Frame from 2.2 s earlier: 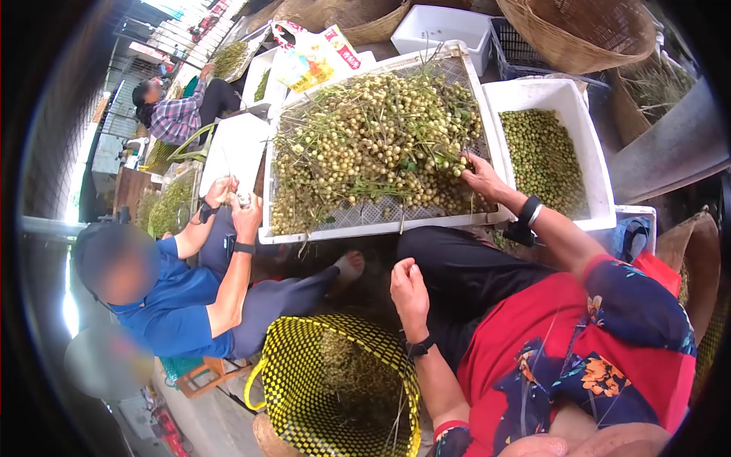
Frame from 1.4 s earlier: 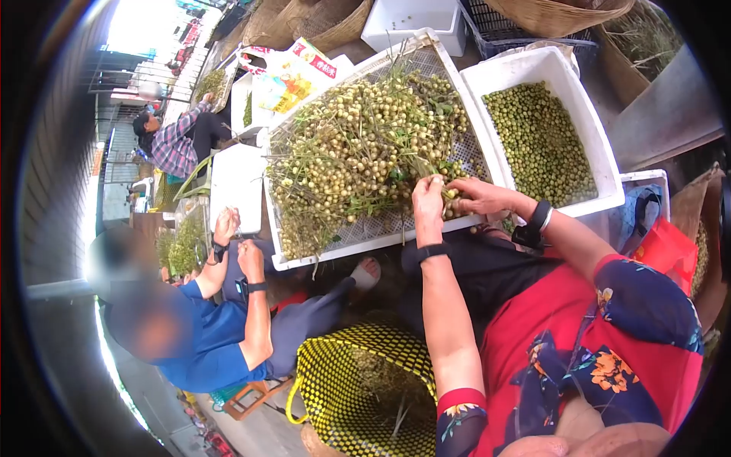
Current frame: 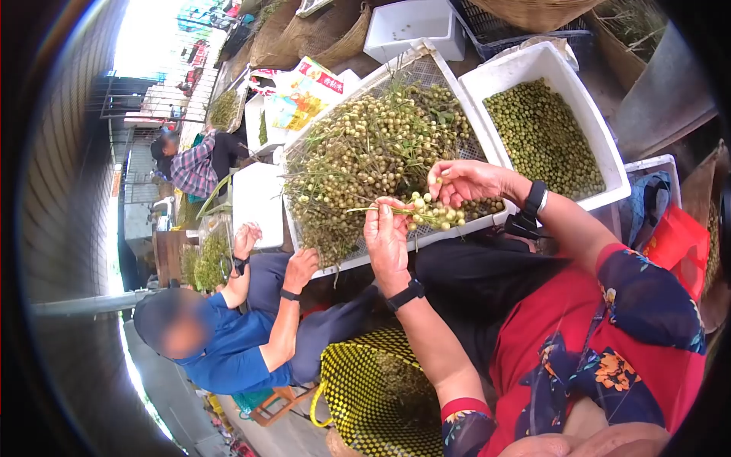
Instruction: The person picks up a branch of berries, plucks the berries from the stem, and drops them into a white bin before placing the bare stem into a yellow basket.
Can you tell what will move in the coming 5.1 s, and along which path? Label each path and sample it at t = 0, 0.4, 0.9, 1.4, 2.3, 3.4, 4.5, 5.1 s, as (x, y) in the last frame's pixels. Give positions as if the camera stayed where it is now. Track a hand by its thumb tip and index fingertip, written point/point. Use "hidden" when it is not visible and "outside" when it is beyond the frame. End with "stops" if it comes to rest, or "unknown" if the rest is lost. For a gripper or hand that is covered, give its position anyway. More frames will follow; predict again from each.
green-stemmed berry branch: (425, 213) (434, 219) (434, 229) (419, 210) (427, 220) (420, 200) (420, 205) (427, 207)
left hand: (384, 205)/(390, 201) (397, 207)/(403, 201) (390, 214)/(394, 210) (380, 207)/(385, 201) (375, 195)/(386, 203) (389, 199)/(401, 194) (394, 200)/(405, 197) (403, 195)/(412, 194)
right hand: (440, 169)/(432, 179) (429, 201)/(433, 214) (434, 215)/(426, 213) (450, 185)/(453, 191) (479, 164)/(474, 168) (440, 199)/(440, 204) (431, 198)/(432, 202) (432, 193)/(429, 202)

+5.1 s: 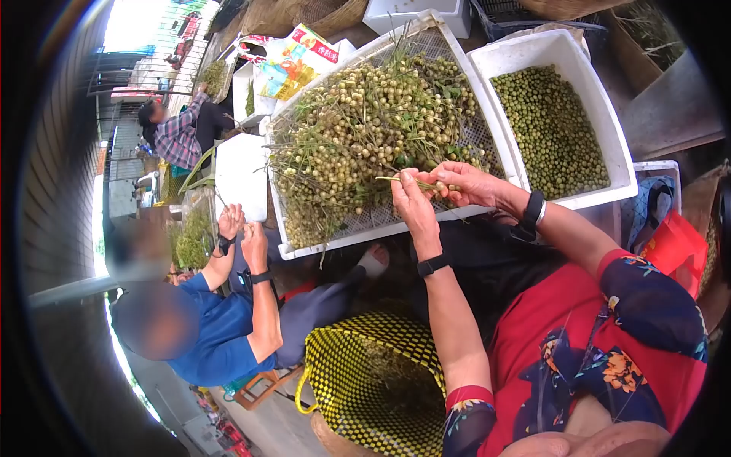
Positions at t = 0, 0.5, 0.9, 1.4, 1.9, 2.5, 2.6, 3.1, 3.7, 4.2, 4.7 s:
green-stemmed berry branch: (429, 186) (431, 190) (397, 199) (404, 206) (421, 189) (411, 183) (409, 182) (403, 185) (421, 160) (409, 164) (410, 171)
left hand: (404, 171)/(414, 170) (412, 180)/(423, 177) (369, 194)/(385, 190) (375, 185)/(392, 191) (391, 170)/(403, 175) (385, 175)/(394, 173) (377, 174)/(388, 174) (366, 165)/(384, 168) (387, 144)/(398, 147) (376, 149)/(386, 151) (369, 145)/(383, 154)
right hand: (437, 171)/(432, 181) (435, 173)/(431, 182) (444, 169)/(445, 171) (412, 196)/(399, 196) (426, 174)/(429, 177) (455, 161)/(449, 149) (452, 159)/(448, 146) (416, 176)/(407, 177) (434, 163)/(437, 155) (452, 170)/(452, 162) (443, 163)/(442, 161)

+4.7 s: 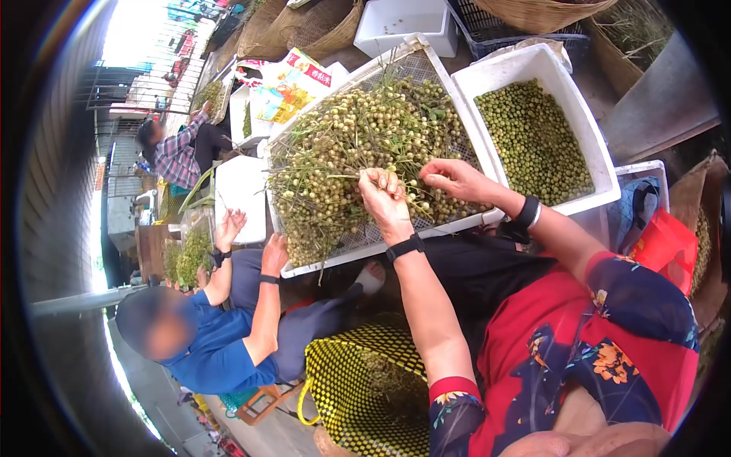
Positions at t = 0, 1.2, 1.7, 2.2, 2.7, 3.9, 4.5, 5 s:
green-stemmed berry branch: (397, 192) (405, 203) (391, 213) (348, 322) hidden hidden hidden hidden
left hand: (360, 169)/(373, 177) (369, 179)/(382, 194) (353, 197)/(364, 207) (332, 313)/(338, 309) (385, 320)/(383, 321) (441, 221)/(443, 216) (442, 213)/(418, 201) (429, 190)/(421, 183)
right hand: (428, 183)/(427, 181) (417, 206)/(415, 207) (422, 215)/(423, 227) (440, 199)/(436, 200) (452, 200)/(434, 196) (475, 189)/(455, 169) (456, 176)/(449, 172) (437, 174)/(424, 171)

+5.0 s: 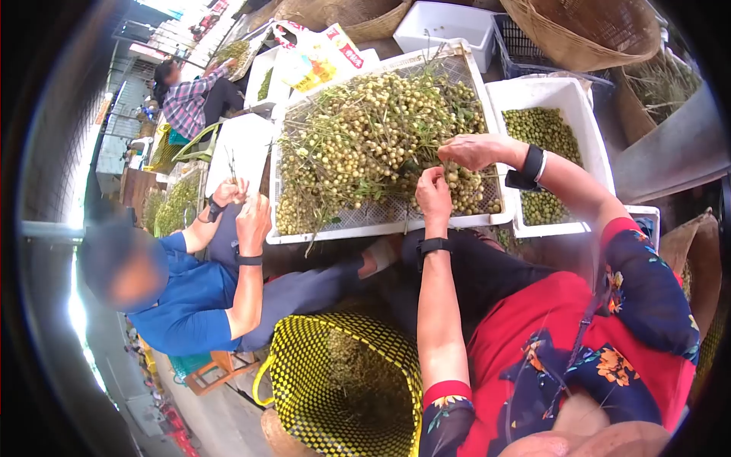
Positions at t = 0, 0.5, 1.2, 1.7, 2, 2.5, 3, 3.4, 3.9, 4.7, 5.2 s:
thin berry sprig: (443, 167) (429, 171) (435, 174) (432, 175) (432, 176) (425, 189) hidden hidden hidden hidden hidden
left hand: (447, 179)/(440, 171) (444, 172)/(440, 159) (454, 175)/(458, 175) (424, 172)/(426, 168) (430, 173)/(429, 168) (396, 184)/(409, 182) (386, 283)/(385, 283) (406, 234)/(406, 228) (435, 186)/(442, 182) (433, 182)/(443, 173) (411, 173)/(422, 165)
right hand: (460, 164)/(448, 158) (444, 175)/(433, 170) (460, 199)/(429, 175) (453, 173)/(441, 175) (446, 182)/(439, 180) (452, 172)/(437, 189) (486, 198)/(476, 187) (479, 156)/(482, 156) (468, 137)/(467, 142) (452, 198)/(454, 201) (449, 198)/(454, 207)

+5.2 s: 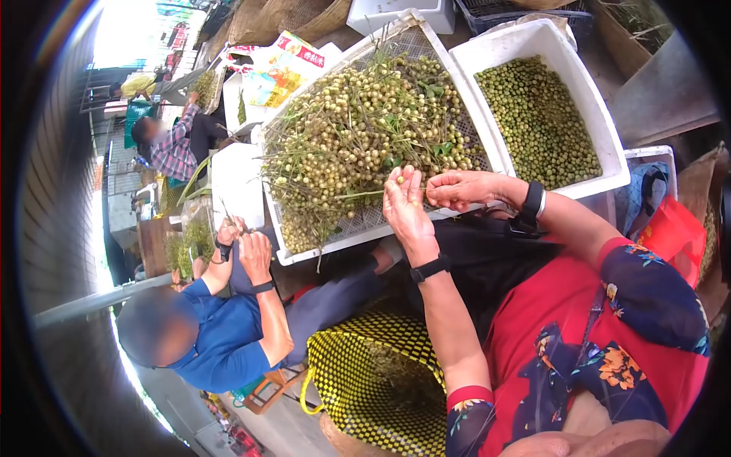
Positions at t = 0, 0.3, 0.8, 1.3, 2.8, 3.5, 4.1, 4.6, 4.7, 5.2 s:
thin bare twig: hidden hidden hidden hidden hidden (390, 213) (379, 264) hidden hidden hidden
left hand: (384, 182)/(395, 168) (383, 181)/(395, 168) (375, 184)/(383, 170) (389, 191)/(398, 174) (409, 292)/(409, 285) (405, 208)/(405, 203) (375, 259)/(376, 252) (394, 295)/(395, 289) (396, 293)/(399, 287) (401, 284)/(403, 277)
right hand: (430, 198)/(438, 205) (437, 198)/(445, 208) (430, 187)/(434, 179) (444, 180)/(437, 175) (429, 126)/(424, 121) (380, 209)/(381, 207) (438, 233)/(437, 229) (453, 127)/(440, 128) (449, 126)/(437, 127) (431, 140)/(426, 139)

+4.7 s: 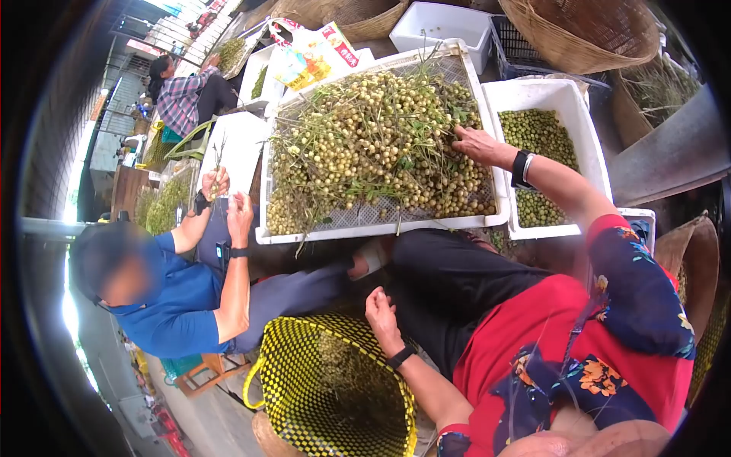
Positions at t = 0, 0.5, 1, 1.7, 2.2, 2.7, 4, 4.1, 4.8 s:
brown-stemmed berry cluster: hidden (445, 152) (429, 157) (418, 174) (441, 185) (464, 222) (505, 224) (520, 212) (540, 190)
left hand: (378, 292)/(380, 288) (388, 283)/(389, 277) (408, 231)/(411, 224) (427, 176)/(420, 177) (435, 182)/(441, 180) (443, 210)/(451, 210) (487, 207)/(490, 205) (505, 193)/(507, 191) (525, 169)/(530, 173)
right hand: (467, 146)/(455, 145) (453, 151)/(449, 148) (436, 153)/(438, 146) (422, 173)/(427, 165) (458, 191)/(464, 185) (485, 189)/(482, 197) (510, 200)/(508, 202) (531, 183)/(529, 189) (549, 171)/(546, 180)

